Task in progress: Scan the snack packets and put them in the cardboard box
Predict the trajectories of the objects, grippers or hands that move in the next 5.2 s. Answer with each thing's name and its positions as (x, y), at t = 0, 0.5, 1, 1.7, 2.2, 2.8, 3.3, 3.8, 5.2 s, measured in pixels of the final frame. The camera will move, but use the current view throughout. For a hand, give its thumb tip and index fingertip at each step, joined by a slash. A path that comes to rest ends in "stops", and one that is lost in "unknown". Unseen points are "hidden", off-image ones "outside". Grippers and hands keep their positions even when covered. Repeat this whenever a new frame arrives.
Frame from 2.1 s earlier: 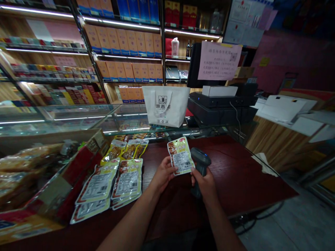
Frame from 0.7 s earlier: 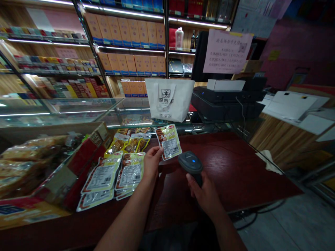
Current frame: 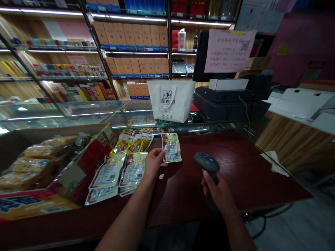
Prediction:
dark gray barcode scanner: (209, 171) (221, 176) (221, 176) (224, 175) (226, 178) (221, 176) (222, 176) (224, 176) (189, 146)
green and silver snack packet: (171, 148) (143, 157) (112, 167) (116, 168) (109, 176) (115, 160) (126, 162) (168, 150) (162, 125)
right hand: (204, 171)/(202, 178) (218, 170)/(211, 173) (219, 171)/(212, 172) (224, 173)/(216, 173) (225, 174)/(217, 174) (219, 174)/(212, 173) (220, 174)/(213, 173) (221, 174)/(215, 173) (186, 148)/(188, 155)

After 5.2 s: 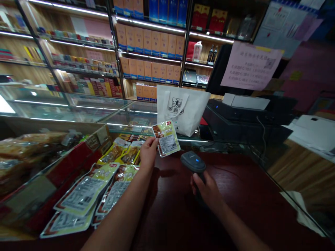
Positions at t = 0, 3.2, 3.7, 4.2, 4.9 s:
dark gray barcode scanner: (196, 169) (239, 152) (226, 161) (217, 167) (211, 166)
green and silver snack packet: (166, 138) hidden (252, 166) stops
green and silver snack packet: (87, 190) (87, 190) (87, 190) (97, 188) (148, 161)
right hand: (193, 173)/(192, 181) (240, 153)/(229, 161) (225, 160)/(215, 161) (213, 166)/(206, 167) (207, 167)/(202, 170)

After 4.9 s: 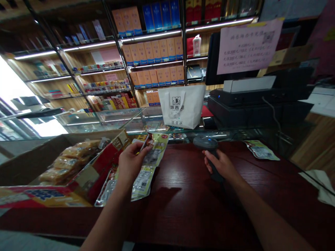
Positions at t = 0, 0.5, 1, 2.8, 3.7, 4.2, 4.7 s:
dark gray barcode scanner: (209, 151) (204, 152) (199, 156) (209, 149) (218, 148) (212, 153) (210, 154)
green and silver snack packet: (153, 149) (175, 139) (175, 140) hidden (245, 150) stops
green and silver snack packet: hidden (124, 180) (124, 180) (124, 180) (124, 180) (124, 180) (115, 187)
left hand: (150, 147)/(148, 146) (171, 142)/(168, 143) (170, 143)/(168, 144) unknown
right hand: (205, 151)/(203, 155) (200, 155)/(203, 161) (196, 162)/(199, 165) (210, 151)/(201, 155) (216, 147)/(209, 152) (209, 153)/(203, 155) (208, 153)/(202, 156)

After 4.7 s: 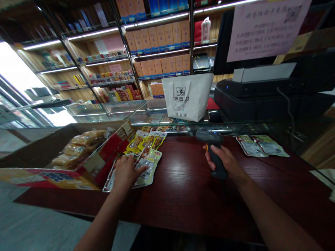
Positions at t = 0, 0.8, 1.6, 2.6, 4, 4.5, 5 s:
dark gray barcode scanner: (213, 146) (216, 144) (205, 164) (206, 173) (258, 187) (260, 194) (255, 196)
green and silver snack packet: (116, 174) (191, 144) (179, 137) (183, 137) hidden (231, 145) (231, 145)
left hand: (145, 165)/(136, 163) (189, 150)/(183, 144) (176, 143)/(174, 142) (178, 143)/(175, 143) unknown
right hand: (210, 146)/(204, 148) (211, 142)/(209, 144) (198, 165)/(200, 171) (198, 175)/(201, 183) (258, 183)/(241, 181) (255, 189)/(244, 187) (247, 192)/(242, 189)

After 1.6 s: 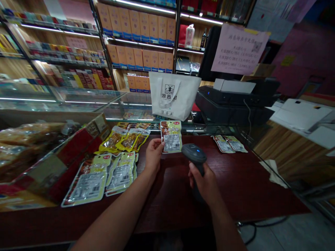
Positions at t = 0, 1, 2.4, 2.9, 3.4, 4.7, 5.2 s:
dark gray barcode scanner: (195, 162) (197, 170) (235, 179) (237, 184) (234, 186) (192, 159) (183, 162)
green and silver snack packet: (171, 137) (173, 136) hidden (211, 145) stops
green and silver snack packet: (88, 183) (88, 183) (88, 183) (88, 183) (93, 181) (164, 135) (161, 134)
right hand: (190, 164)/(190, 169) (191, 173)/(191, 181) (237, 175)/(222, 175) (234, 180)/(224, 180) (229, 183)/(222, 182) (189, 158)/(188, 163) (179, 165)/(181, 171)

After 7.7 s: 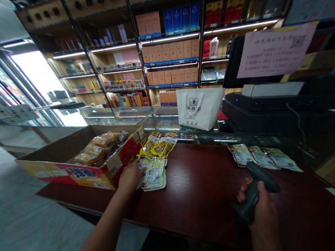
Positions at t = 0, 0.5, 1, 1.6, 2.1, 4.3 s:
dark gray barcode scanner: (259, 187) (255, 184) (248, 169) (210, 161) (213, 162) (229, 154)
green and silver snack packet: (142, 169) (148, 159) (192, 139) (186, 138) (189, 137) (250, 146)
left hand: (142, 167)/(137, 161) (147, 158)/(145, 154) (185, 137)/(183, 138) (181, 139)/(180, 139) (183, 139)/(181, 139) (221, 152)/(220, 154)
right hand: (256, 180)/(247, 180) (253, 178)/(244, 179) (247, 164)/(236, 165) (208, 163)/(208, 170) (210, 167)/(212, 171) (224, 160)/(221, 164)

